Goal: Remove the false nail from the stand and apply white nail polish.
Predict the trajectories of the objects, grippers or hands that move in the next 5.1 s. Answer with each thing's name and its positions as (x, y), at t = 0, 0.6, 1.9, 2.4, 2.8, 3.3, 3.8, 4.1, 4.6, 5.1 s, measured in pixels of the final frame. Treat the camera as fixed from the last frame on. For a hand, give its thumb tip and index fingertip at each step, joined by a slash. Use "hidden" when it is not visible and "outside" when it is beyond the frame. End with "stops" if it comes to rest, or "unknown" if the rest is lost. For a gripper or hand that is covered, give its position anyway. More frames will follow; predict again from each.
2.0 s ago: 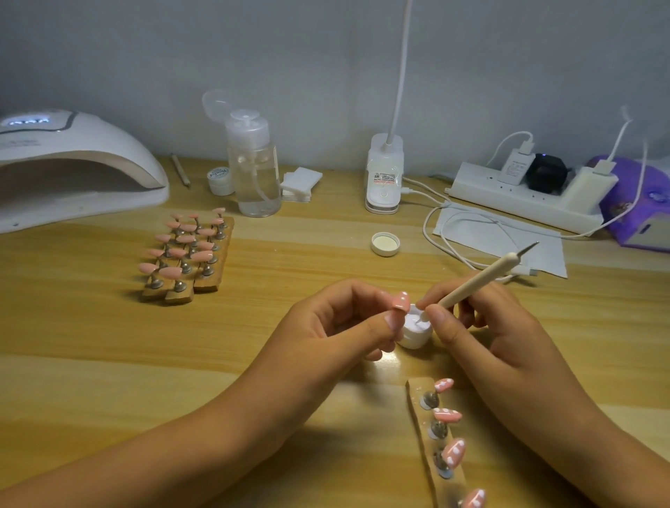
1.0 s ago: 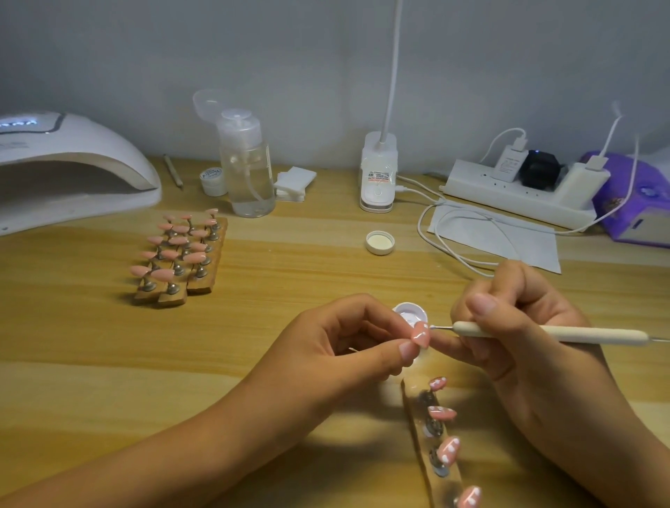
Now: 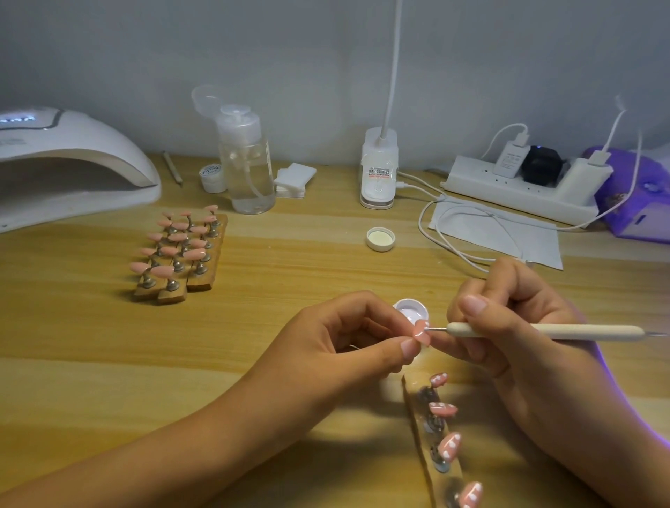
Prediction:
cream-handled dotting tool: (545, 331) (546, 331) (542, 333) (543, 331) (563, 309) (494, 287) (507, 281) (558, 315) (533, 314) (545, 322)
pink white-dotted false nail on metal holder: (421, 332) (421, 331) (420, 333) (421, 333) (422, 332) (404, 306) (399, 299) (411, 316) (417, 321) (423, 330)
left hand: (419, 353)/(425, 344) (418, 355)/(424, 346) (422, 355)/(427, 344) (420, 352)/(427, 346) (421, 352)/(427, 344) (401, 328)/(407, 314) (397, 321)/(404, 308) (412, 336)/(418, 327) (414, 342)/(417, 330) (419, 347)/(424, 340)
right hand: (463, 308)/(499, 332) (464, 311)/(496, 330) (451, 317)/(495, 329) (463, 308)/(497, 329) (527, 265)/(505, 284) (435, 293)/(421, 301) (444, 283)/(430, 283) (489, 291)/(515, 298) (471, 283)/(493, 308) (476, 301)/(511, 320)

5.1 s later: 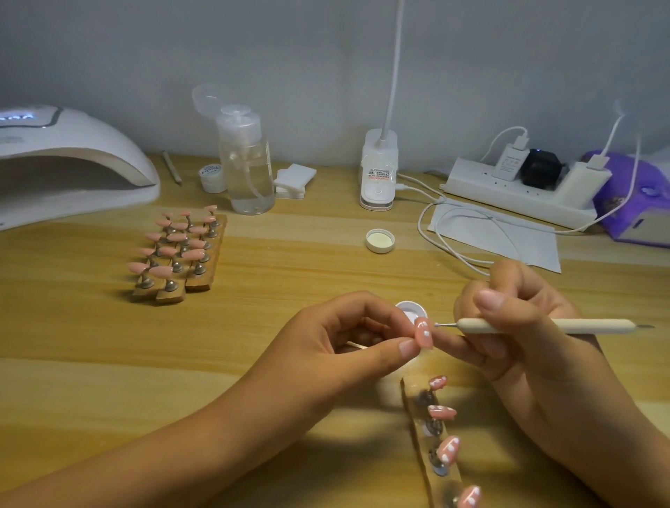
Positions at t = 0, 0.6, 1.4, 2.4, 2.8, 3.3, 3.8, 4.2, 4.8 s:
right hand: (476, 304)/(511, 324) (471, 320)/(503, 334) (470, 318)/(502, 332) (467, 321)/(502, 331) (467, 318)/(501, 329) (467, 318)/(498, 333) (470, 314)/(501, 329) (457, 322)/(499, 327) (454, 326)/(501, 329)

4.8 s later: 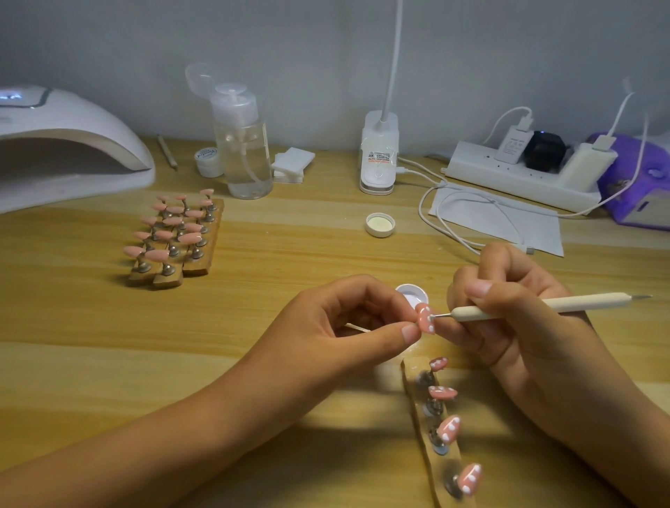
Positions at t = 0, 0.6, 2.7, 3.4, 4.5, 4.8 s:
cream-handled dotting tool: (542, 307) (543, 306) hidden (561, 287) (476, 255) (473, 256)
pink white-dotted false nail on metal holder: (425, 317) (425, 317) hidden outside hidden hidden
pink white-dotted false nail on metal holder: (449, 428) (449, 428) (449, 428) (454, 426) (386, 281) (400, 279)

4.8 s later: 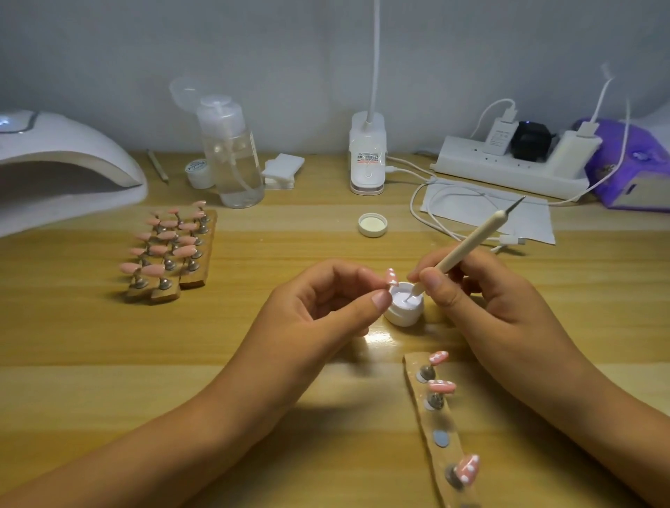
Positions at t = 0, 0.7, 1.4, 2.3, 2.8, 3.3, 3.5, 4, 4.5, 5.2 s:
cream-handled dotting tool: (462, 251) (553, 299) (541, 309) (538, 311) (538, 310) (538, 311) (539, 310) (540, 309) (538, 309) (539, 294)
pink white-dotted false nail on metal holder: (390, 279) (406, 307) (416, 318) (417, 314) (417, 314) (418, 314) (418, 314) (418, 314) (417, 315) (417, 320)
left hand: (390, 303)/(397, 287) (412, 330)/(413, 314) (414, 342)/(418, 331) (413, 341)/(420, 332) (412, 343)/(417, 331) (412, 342)/(419, 332) (412, 342)/(419, 332) (413, 340)/(420, 330) (412, 341)/(419, 330) (414, 338)/(421, 335)
right hand: (423, 275)/(409, 280) (470, 277)/(500, 291) (460, 297)/(488, 312) (457, 296)/(488, 311) (450, 297)/(491, 310) (456, 297)/(485, 310) (456, 298)/(486, 314) (455, 297)/(484, 310) (457, 295)/(487, 310) (459, 270)/(496, 298)

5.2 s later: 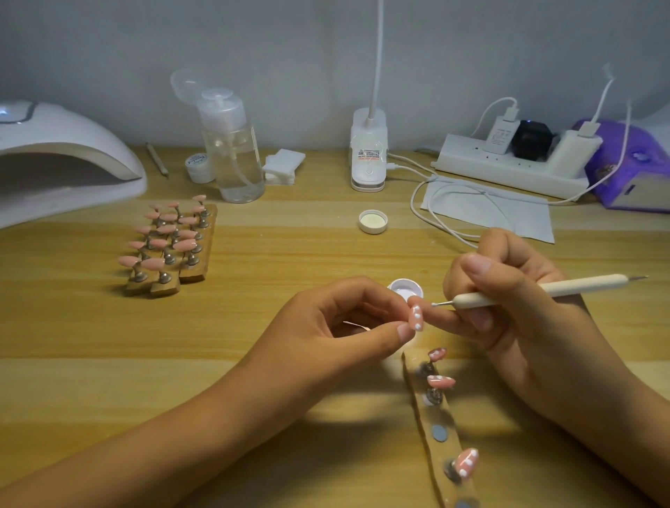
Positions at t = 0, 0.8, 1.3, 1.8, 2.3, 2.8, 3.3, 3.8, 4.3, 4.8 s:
cream-handled dotting tool: (540, 291) (534, 296) (534, 298) (533, 296) (544, 290) (553, 267) (560, 264) (555, 273) (551, 239) (495, 247)
pink white-dotted false nail on metal holder: (417, 317) (416, 315) (415, 317) (415, 317) (408, 300) (464, 437) (453, 431) stops
pink white-dotted false nail on metal holder: (441, 382) (441, 382) (441, 382) (441, 382) (441, 382) (441, 382) (441, 382) (444, 382) (386, 285) (372, 259)
left hand: (414, 333)/(422, 331) (417, 328)/(426, 325) (420, 332)/(425, 327) (416, 331)/(423, 327) (407, 328)/(414, 316) (470, 422)/(445, 422) (424, 408)/(416, 403) (448, 413)/(431, 380) (424, 319)/(386, 318) (388, 288)/(384, 270)
right hand: (460, 267)/(497, 295) (440, 281)/(487, 301) (452, 277)/(487, 301) (452, 277)/(485, 301) (462, 274)/(503, 293) (490, 231)/(513, 265) (510, 209)/(511, 252) (492, 240)/(484, 244) (497, 235)/(471, 229) (439, 258)/(424, 263)

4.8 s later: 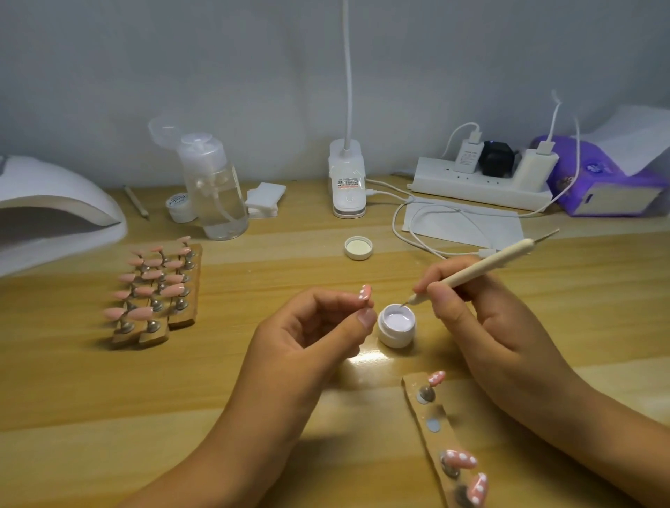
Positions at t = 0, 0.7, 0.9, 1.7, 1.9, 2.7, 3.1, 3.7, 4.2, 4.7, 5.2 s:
cream-handled dotting tool: (477, 270) (449, 279) (488, 266) (525, 318) (524, 320) (521, 321) stops
pink white-dotted false nail on metal holder: (364, 293) (378, 309) (388, 321) (410, 344) stops
left hand: (382, 320)/(376, 302) (386, 328)/(388, 316) (398, 337)/(394, 328) (409, 358)/(410, 350) (408, 359)/(407, 351) (410, 362)/(409, 355) stops
right hand: (427, 284)/(413, 290) (411, 302)/(401, 309) (437, 283)/(423, 281) (456, 306)/(487, 319) (452, 308)/(483, 321) (449, 310)/(475, 321) (449, 310)/(477, 322) (448, 309)/(475, 318) (450, 306)/(475, 318) (450, 302)/(480, 317) (448, 309)/(479, 324)

